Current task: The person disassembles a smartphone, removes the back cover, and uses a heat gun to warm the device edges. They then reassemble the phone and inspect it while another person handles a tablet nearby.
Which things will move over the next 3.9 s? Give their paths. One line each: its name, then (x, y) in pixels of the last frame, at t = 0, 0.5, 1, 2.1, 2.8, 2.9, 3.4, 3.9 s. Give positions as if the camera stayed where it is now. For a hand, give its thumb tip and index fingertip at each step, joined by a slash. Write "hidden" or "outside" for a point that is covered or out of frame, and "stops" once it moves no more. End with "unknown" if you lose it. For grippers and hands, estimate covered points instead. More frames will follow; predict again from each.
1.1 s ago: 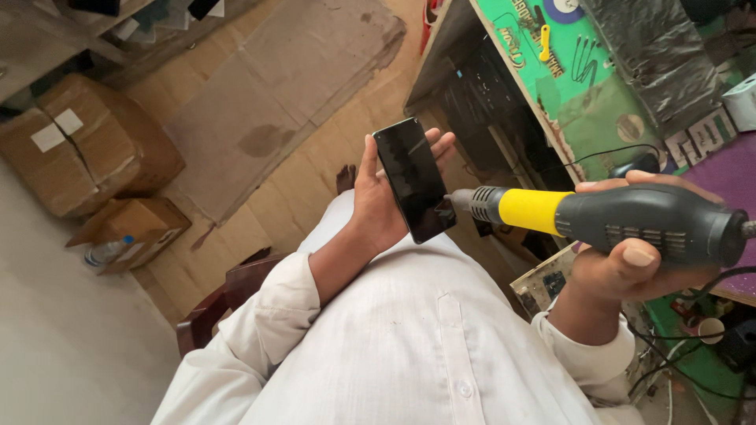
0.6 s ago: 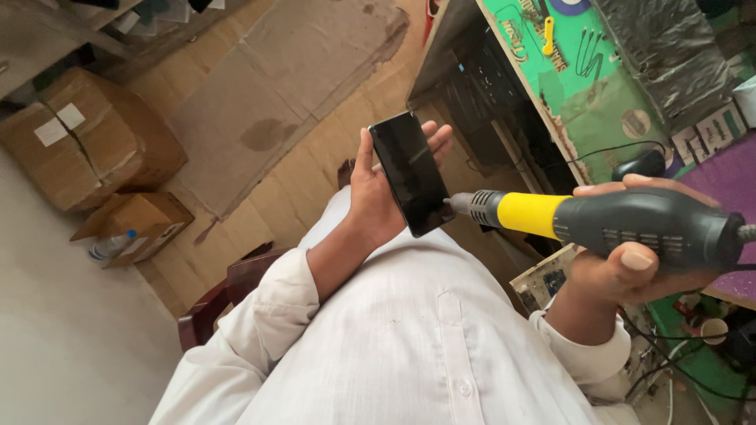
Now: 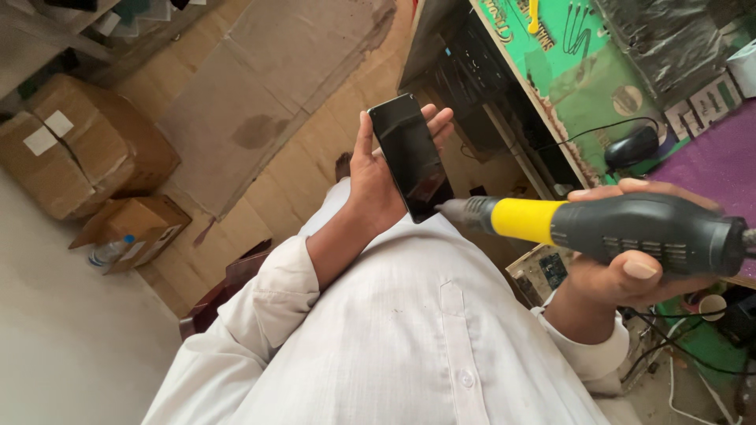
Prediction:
black smartphone: (410, 158) (410, 161) (409, 166) (420, 172) stops
black and yellow heat gun: (597, 227) (568, 205) (554, 177) (561, 135) (591, 123) (596, 119) (602, 125) (608, 137)
left hand: (360, 110)/(435, 105) (364, 110)/(438, 112) (361, 113)/(437, 115) (370, 112)/(447, 133) (374, 112)/(448, 122) (375, 113)/(449, 121) (371, 113)/(445, 120) (368, 111)/(442, 115)
right hand: (648, 258)/(732, 208) (614, 245)/(688, 175) (603, 210)/(678, 143) (612, 165)/(678, 91) (649, 137)/(695, 82) (656, 134)/(703, 84) (665, 134)/(719, 105) (676, 146)/(735, 111)

